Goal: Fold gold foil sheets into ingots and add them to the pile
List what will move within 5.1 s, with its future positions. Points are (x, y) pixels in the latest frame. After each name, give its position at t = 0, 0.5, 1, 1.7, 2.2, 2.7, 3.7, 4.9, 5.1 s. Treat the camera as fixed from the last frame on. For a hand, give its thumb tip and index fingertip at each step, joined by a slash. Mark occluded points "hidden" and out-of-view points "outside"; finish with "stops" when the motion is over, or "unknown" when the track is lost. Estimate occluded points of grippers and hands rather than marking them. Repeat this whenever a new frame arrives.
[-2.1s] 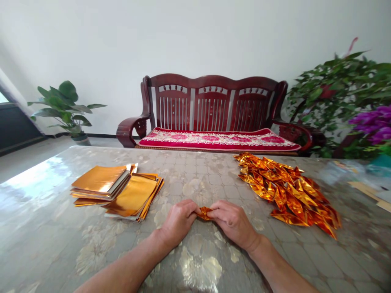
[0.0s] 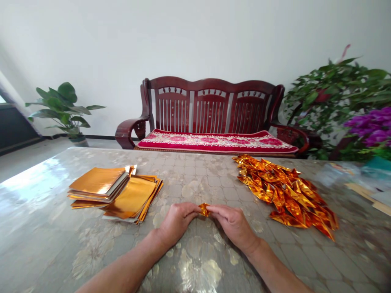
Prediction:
left hand: (198, 213)/(206, 214) (198, 211)/(202, 212) (200, 213)/(203, 215) (201, 216)/(204, 218) (201, 221)/(204, 226) (195, 210)/(200, 213) (195, 209)/(199, 205) (199, 210)/(197, 201) (200, 210)/(197, 200)
right hand: (215, 212)/(205, 209) (212, 212)/(204, 210) (209, 212)/(204, 212) (208, 215)/(204, 215) (206, 218)/(202, 219) (211, 215)/(205, 213) (208, 211)/(202, 206) (207, 206)/(207, 213) (206, 207)/(207, 213)

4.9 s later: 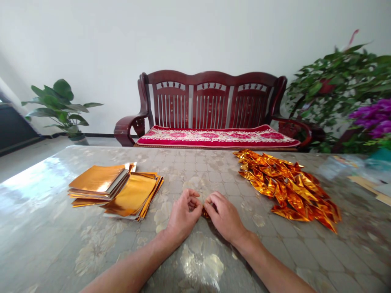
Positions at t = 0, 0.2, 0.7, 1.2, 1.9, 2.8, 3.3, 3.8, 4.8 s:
folded gold foil ingot: (206, 212) (206, 212) (205, 211) (203, 203) (205, 204) (202, 195) (204, 198) (205, 205) (205, 204)
left hand: (200, 206)/(198, 197) (201, 206)/(197, 196) (201, 205)/(194, 192) (197, 200)/(188, 187) (200, 203)/(191, 189) (191, 196)/(187, 188) (194, 198)/(194, 191) (200, 206)/(206, 208) (201, 207)/(203, 211)
right hand: (208, 202)/(208, 209) (208, 203)/(208, 209) (207, 202)/(208, 207) (210, 203)/(211, 205) (212, 201)/(213, 208) (218, 201)/(210, 201) (218, 200)/(213, 202) (212, 207)/(206, 207) (210, 205)/(208, 209)

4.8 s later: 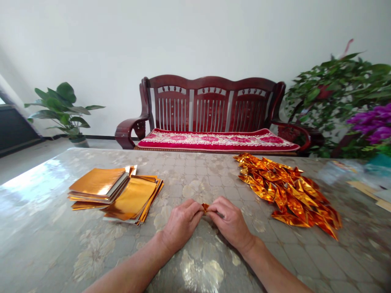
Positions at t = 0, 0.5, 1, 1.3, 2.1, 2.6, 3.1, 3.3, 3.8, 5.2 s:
left hand: (201, 211)/(203, 215) (201, 215)/(204, 219) (202, 213)/(206, 215) (200, 214)/(201, 218) (197, 210)/(204, 214) (194, 209)/(201, 209) (189, 208)/(196, 203) (189, 208)/(196, 202) (200, 210)/(197, 194) (204, 205)/(198, 199)
right hand: (210, 210)/(208, 214) (210, 212)/(206, 215) (210, 214)/(204, 213) (209, 216)/(205, 215) (213, 210)/(206, 210) (214, 211)/(204, 208) (218, 209)/(208, 205) (215, 212)/(206, 204) (211, 215)/(202, 201) (211, 203)/(204, 207)

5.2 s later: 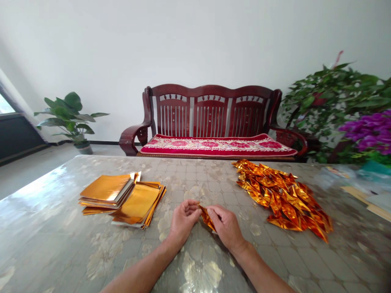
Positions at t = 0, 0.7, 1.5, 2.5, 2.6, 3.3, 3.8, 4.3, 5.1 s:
folded gold foil ingot: (207, 217) (202, 208) (205, 214) (204, 212) (204, 211) (205, 214) (205, 212) (204, 211) (205, 215)
left hand: (203, 210)/(198, 204) (197, 205)/(194, 199) (196, 214)/(201, 215) (193, 213)/(200, 214) (194, 213)/(200, 213) (198, 212)/(200, 211) (200, 211)/(199, 206) (200, 208)/(199, 209) (201, 210)/(198, 212)

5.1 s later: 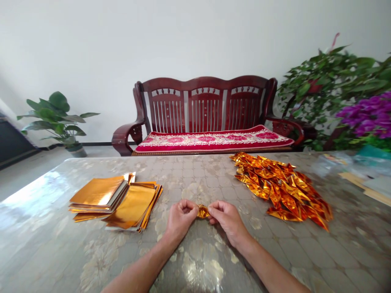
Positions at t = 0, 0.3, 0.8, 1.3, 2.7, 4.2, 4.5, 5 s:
folded gold foil ingot: (203, 212) (203, 212) (203, 212) (200, 208) (203, 210) (201, 205) stops
left hand: (199, 208)/(196, 211) (202, 209)/(194, 206) (201, 207)/(193, 201) (197, 201)/(190, 198) (189, 210)/(195, 214) (191, 207)/(195, 210) (190, 205)/(194, 207) (189, 208)/(190, 198)
right hand: (208, 207)/(208, 210) (208, 208)/(212, 205) (208, 206)/(212, 204) (218, 213)/(206, 211) (215, 210)/(208, 214) (211, 206)/(206, 209) (213, 207)/(202, 204) (217, 206)/(208, 200)

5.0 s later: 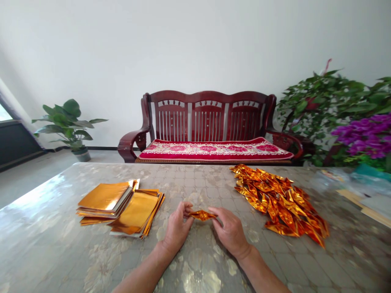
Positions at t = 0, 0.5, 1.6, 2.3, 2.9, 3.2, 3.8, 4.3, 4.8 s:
folded gold foil ingot: (202, 215) (208, 210) (205, 220) (203, 221) (202, 224) (201, 224) (202, 225) (201, 219) (203, 218)
left hand: (190, 217)/(192, 208) (189, 217)/(191, 207) (197, 221)/(201, 225) (197, 222)/(202, 227) (197, 225)/(199, 229) (198, 226)/(200, 230) (199, 227)/(199, 230) (197, 221)/(200, 223) (194, 218)/(198, 221)
right hand: (216, 217)/(208, 210) (222, 215)/(218, 217) (212, 220)/(207, 223) (207, 222)/(201, 225) (207, 225)/(200, 228) (206, 226)/(200, 229) (207, 227)/(200, 230) (206, 222)/(199, 223) (214, 222)/(203, 221)

